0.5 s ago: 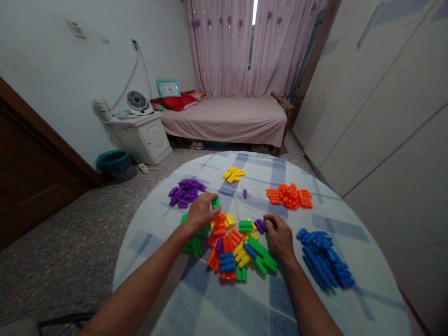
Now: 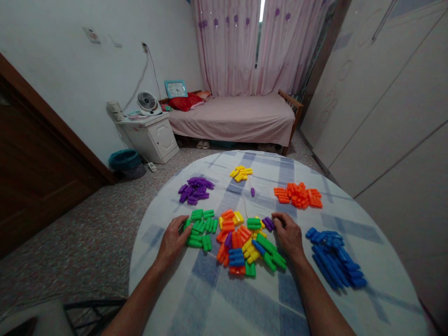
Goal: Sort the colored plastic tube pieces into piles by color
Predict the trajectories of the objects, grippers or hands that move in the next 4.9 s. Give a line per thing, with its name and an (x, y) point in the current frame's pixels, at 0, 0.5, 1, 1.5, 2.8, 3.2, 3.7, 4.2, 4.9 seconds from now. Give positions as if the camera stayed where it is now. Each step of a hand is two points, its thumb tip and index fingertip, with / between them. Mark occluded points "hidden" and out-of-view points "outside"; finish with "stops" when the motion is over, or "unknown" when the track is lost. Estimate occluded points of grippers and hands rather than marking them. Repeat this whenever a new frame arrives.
purple double tube: (268, 224) (268, 224) (268, 224) (268, 224) (200, 186) hidden hidden hidden hidden
green double tube: (253, 224) (253, 224) (253, 224) (253, 224) (253, 224) (253, 224) (253, 223) (218, 208) (208, 213)
left hand: (191, 225)/(190, 217) (233, 199)/(235, 194) (254, 195)/(252, 193) (203, 189)/(202, 189) (202, 189)/(203, 186) (215, 207)/(216, 200) (251, 226)/(253, 219) (225, 212)/(223, 200) (196, 216)/(199, 211)

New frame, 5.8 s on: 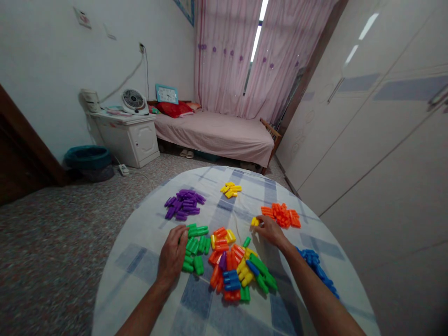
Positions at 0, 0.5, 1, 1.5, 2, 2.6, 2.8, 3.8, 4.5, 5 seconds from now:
short yellow tube block: (255, 222) (239, 199) (239, 199) (239, 199) (239, 199) (239, 199) (239, 199) hidden hidden hidden
small yellow tube piece: (249, 253) (249, 253) (249, 253) (249, 254) (250, 219) (239, 196) (239, 196) hidden hidden hidden
single green tube: (246, 243) (246, 243) (246, 243) (246, 243) (246, 243) (246, 243) (247, 245) (254, 243) (238, 227) (181, 236)
left hand: (186, 232)/(190, 228) (187, 232)/(191, 229) (186, 232)/(190, 230) (186, 232)/(190, 230) (187, 232)/(191, 229) (187, 232)/(191, 230) (187, 232)/(191, 230) (233, 244)/(236, 239) (234, 230)/(235, 227) (188, 233)/(187, 226)
right hand: (254, 227)/(254, 222) (246, 206)/(246, 202) (259, 254)/(254, 250) (250, 257)/(252, 253) (250, 217)/(252, 220) (252, 239)/(247, 233) (254, 249)/(245, 239) (271, 241)/(265, 236) (269, 242)/(262, 238) (244, 234)/(237, 226)

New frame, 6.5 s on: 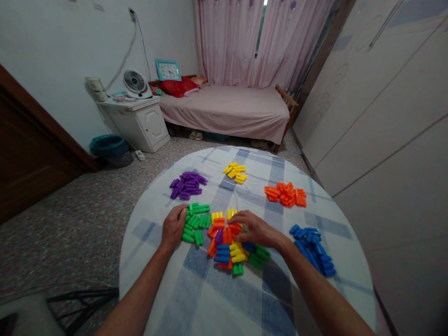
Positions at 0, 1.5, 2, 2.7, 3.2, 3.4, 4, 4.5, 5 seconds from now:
orange double tube: (218, 224) (218, 224) (242, 196) (272, 196) (272, 196) (272, 196) hidden hidden hidden
orange tube block: (213, 232) (213, 232) (213, 232) (213, 232) (213, 232) (213, 231) (280, 198) (279, 207) (279, 207)
left hand: (185, 210)/(189, 207) (185, 210)/(189, 207) (185, 210)/(188, 207) (185, 209)/(189, 207) (185, 210)/(189, 207) (185, 210)/(188, 207) (186, 210)/(189, 207) (185, 209)/(188, 207) (213, 224)/(218, 216)
right hand: (237, 236)/(227, 225) (227, 223)/(221, 217) (245, 202)/(241, 194) (238, 201)/(234, 197) (210, 236)/(212, 230) (211, 233)/(212, 228) (278, 198)/(279, 192) (269, 219)/(265, 213) (266, 223)/(262, 218)

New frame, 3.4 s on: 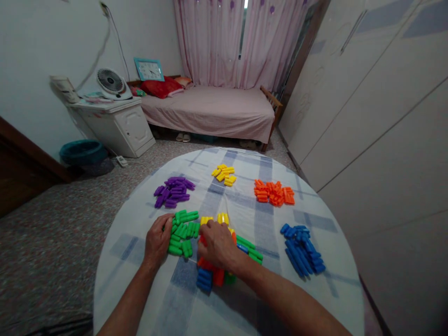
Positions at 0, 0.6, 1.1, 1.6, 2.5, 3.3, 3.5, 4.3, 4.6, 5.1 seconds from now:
orange tube block: (203, 240) (270, 198) (269, 208) stops
short yellow triple tube: (206, 220) (206, 220) (206, 220) (207, 224) (219, 183) (221, 185) hidden hidden hidden hidden
yellow double tube: (223, 218) (223, 218) (223, 218) (223, 218) (223, 218) (224, 200) (223, 182) (223, 182) hidden hidden
long yellow double tube: (227, 234) (227, 234) (227, 234) (227, 234) (227, 234) (227, 234) (227, 234) (227, 233) (225, 237) (223, 204)
left hand: (171, 219)/(175, 216) (171, 219)/(175, 216) (170, 219)/(175, 216) (202, 232)/(208, 222) (219, 185)/(217, 177) (221, 204)/(225, 195) (222, 185)/(223, 176) (226, 241)/(234, 228) (225, 239)/(226, 232) (222, 197)/(217, 193)
right hand: (201, 242)/(201, 236) (268, 199)/(268, 193) (259, 221)/(256, 215) (257, 226)/(253, 221) stops

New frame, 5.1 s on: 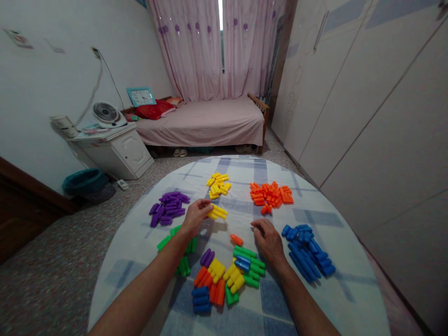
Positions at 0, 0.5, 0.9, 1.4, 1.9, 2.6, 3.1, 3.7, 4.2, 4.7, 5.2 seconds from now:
long yellow double tube: (218, 213) (216, 186) hidden hidden hidden hidden hidden hidden hidden hidden hidden
orange double tube: (237, 240) (237, 240) (237, 240) (237, 240) (235, 243) (244, 227) (237, 237) (239, 239) stops
yellow triple tube: (216, 270) (216, 270) (216, 270) (220, 273) (219, 275) (205, 190) (228, 214) (237, 216) (200, 188) hidden hidden
orange triple tube: (204, 278) (204, 278) (204, 278) hidden hidden (206, 200) (229, 229) (240, 231) (241, 230) (255, 223) (251, 211)
left hand: (215, 206)/(211, 203) (212, 181)/(210, 177) (210, 254)/(214, 248) (220, 281)/(222, 269) (216, 281)/(223, 262) (212, 187)/(205, 182) (235, 214)/(229, 213) (242, 218)/(234, 211) (204, 186)/(197, 185) (218, 242)/(219, 231) (195, 304)/(201, 285)
right hand: (256, 229)/(252, 226) (257, 228)/(252, 226) (256, 229)/(252, 226) (255, 229)/(251, 227) (234, 242)/(234, 237) (243, 231)/(244, 226) (239, 237)/(237, 233) (242, 233)/(240, 234) (245, 231)/(242, 229) (259, 224)/(261, 217) (259, 227)/(256, 220)

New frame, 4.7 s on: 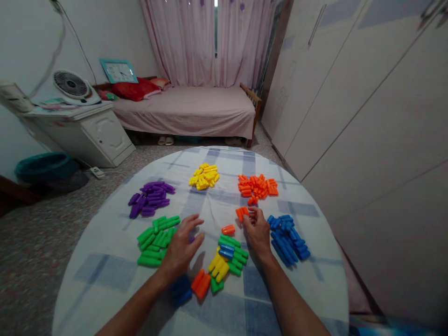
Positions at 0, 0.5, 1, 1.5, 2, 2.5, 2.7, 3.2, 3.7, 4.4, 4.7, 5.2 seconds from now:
orange double tube: (228, 230) (228, 230) (227, 228) (256, 191) hidden hidden hidden hidden hidden hidden hidden hidden
orange triple tube: (242, 214) (238, 202) stops
blue triple tube: (181, 290) (181, 291) (194, 275) (196, 275) (194, 279) (190, 282) (190, 282) (190, 282) (190, 282) (190, 282) hidden hidden
yellow triple tube: (219, 268) (219, 268) (219, 268) (219, 268) (219, 268) (219, 269) (217, 271) (213, 261) (200, 211) (202, 186) hidden hidden
yellow tube block: hidden hidden hidden hidden hidden hidden hidden hidden (220, 263) (220, 263) (221, 264) (218, 254)
left hand: (204, 233)/(205, 222) (178, 295)/(185, 276) (192, 271)/(196, 260) (194, 264)/(199, 259) (194, 263)/(199, 259) (193, 263)/(199, 260) (193, 263)/(199, 260) (191, 267)/(197, 254) (201, 208)/(198, 205) (216, 234)/(217, 228) (221, 272)/(221, 254) (218, 254)/(219, 244)
right hand: (246, 214)/(248, 209) (246, 218)/(243, 211) (229, 229)/(229, 224) (256, 192)/(254, 186) (227, 264)/(220, 251) (226, 277)/(218, 257) (225, 277)/(217, 260) (220, 266)/(216, 248) (241, 232)/(236, 225) stops

